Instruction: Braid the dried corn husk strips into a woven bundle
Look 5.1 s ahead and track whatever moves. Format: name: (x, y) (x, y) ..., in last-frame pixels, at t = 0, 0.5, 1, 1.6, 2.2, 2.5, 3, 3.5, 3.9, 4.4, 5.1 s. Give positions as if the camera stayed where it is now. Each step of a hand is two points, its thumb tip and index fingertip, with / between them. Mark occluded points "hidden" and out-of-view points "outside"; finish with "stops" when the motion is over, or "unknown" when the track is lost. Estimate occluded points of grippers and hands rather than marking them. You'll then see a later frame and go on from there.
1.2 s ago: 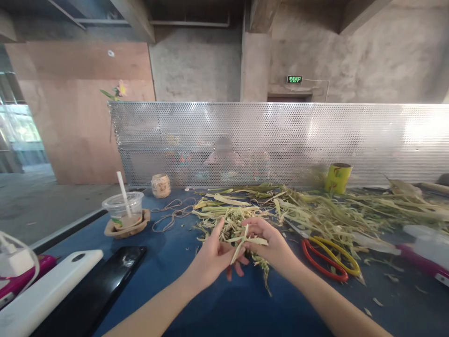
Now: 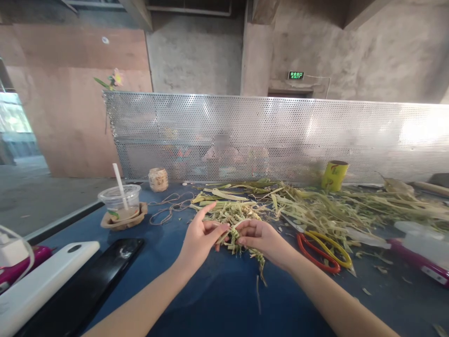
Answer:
corn husk strip bundle: (234, 230) (235, 231) (239, 230) (240, 235) (238, 240) (235, 236) (234, 234) (233, 232) (236, 235) (231, 235) (237, 240)
left hand: (228, 222)/(214, 202) (233, 227)/(221, 204) (230, 228)/(219, 204) (237, 233)/(213, 201) (238, 236)/(215, 218) (235, 233)/(212, 215) (234, 233)/(209, 215) (233, 230)/(202, 201) (235, 233)/(206, 206) (238, 236)/(206, 206) (238, 240)/(216, 221)
right hand: (237, 242)/(236, 232) (238, 237)/(238, 228) (249, 228)/(247, 220) (245, 237)/(246, 230) (242, 241)/(237, 236) (241, 240)/(233, 234) (238, 239)/(233, 244) (238, 233)/(237, 233) (237, 234)/(245, 232) (239, 241)/(228, 235) (240, 242)/(238, 231)

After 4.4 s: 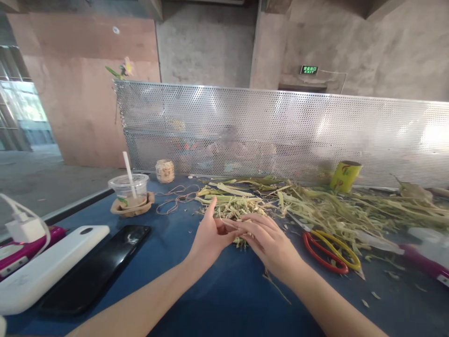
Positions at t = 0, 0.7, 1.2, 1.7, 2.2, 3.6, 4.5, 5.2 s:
corn husk strip bundle: (237, 227) (243, 233) (243, 231) (246, 230) (241, 226) (240, 229) (246, 224) (244, 227)
left hand: (244, 230)/(213, 199) (245, 233)/(221, 213) (244, 229)/(219, 205) (246, 229)/(218, 199) (241, 226)/(217, 200) (239, 225)/(210, 195) (241, 226)/(219, 200) (243, 228)/(229, 206)
right hand: (246, 234)/(235, 228) (247, 235)/(245, 224) (245, 234)/(248, 238) (242, 228)/(255, 238) (243, 231)/(248, 231) (247, 230)/(245, 234) (250, 226)/(259, 216) (256, 231)/(244, 224)

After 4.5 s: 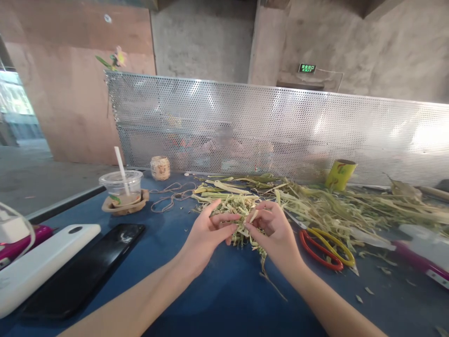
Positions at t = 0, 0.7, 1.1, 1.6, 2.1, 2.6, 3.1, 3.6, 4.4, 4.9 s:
left hand: (239, 224)/(216, 198) (241, 227)/(227, 204) (236, 222)/(225, 203) (238, 221)/(226, 201) (239, 221)/(223, 198) (240, 222)/(224, 198) (238, 219)/(225, 201) (240, 226)/(227, 198) (238, 223)/(222, 191) (236, 220)/(220, 192)
right hand: (248, 224)/(257, 215) (254, 229)/(242, 222) (249, 233)/(234, 222) (255, 233)/(238, 218) (253, 232)/(238, 211) (254, 228)/(242, 210) (253, 231)/(239, 215) (253, 231)/(239, 217) (253, 230)/(239, 216) (253, 237)/(238, 216)

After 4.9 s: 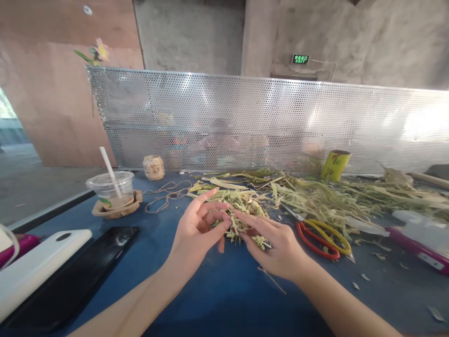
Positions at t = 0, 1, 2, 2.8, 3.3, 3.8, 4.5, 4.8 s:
corn husk strip bundle: (234, 222) (239, 223) (242, 225) (244, 222) (244, 223) (238, 227) (237, 225) (236, 229)
left hand: (231, 217)/(214, 189) (234, 222)/(220, 193) (230, 231)/(231, 200) (228, 228)/(227, 196) (229, 231)/(224, 194) (232, 223)/(209, 183) (229, 217)/(189, 183) (230, 221)/(189, 185)
right hand: (249, 233)/(232, 214) (244, 224)/(239, 215) (247, 228)/(246, 217) (249, 216)/(252, 216) (249, 217)/(254, 218) (240, 228)/(245, 227) (241, 219)/(247, 221) (233, 235)/(234, 222)

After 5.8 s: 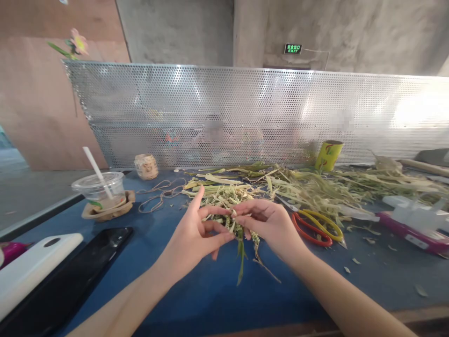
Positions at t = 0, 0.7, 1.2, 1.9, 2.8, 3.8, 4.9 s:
left hand: (235, 230)/(198, 184) (227, 216)/(198, 182) (225, 214)/(203, 188) (237, 226)/(215, 189) (230, 219)/(198, 179) (225, 213)/(188, 182) (230, 230)/(210, 187)
right hand: (234, 219)/(234, 212) (231, 228)/(236, 220) (237, 228)/(246, 235) (231, 220)/(245, 233) (227, 234)/(228, 224) (228, 229)/(231, 235) (229, 225)/(236, 223)

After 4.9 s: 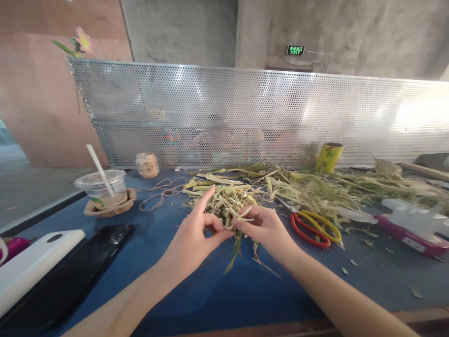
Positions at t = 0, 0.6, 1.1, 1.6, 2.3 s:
left hand: (230, 229)/(211, 186) (227, 221)/(207, 179) (222, 218)/(210, 180) (232, 226)/(209, 184) (231, 231)/(209, 187)
right hand: (230, 224)/(236, 222) (227, 236)/(228, 234) (231, 225)/(232, 238) (235, 226)/(238, 237) (236, 228)/(242, 240)

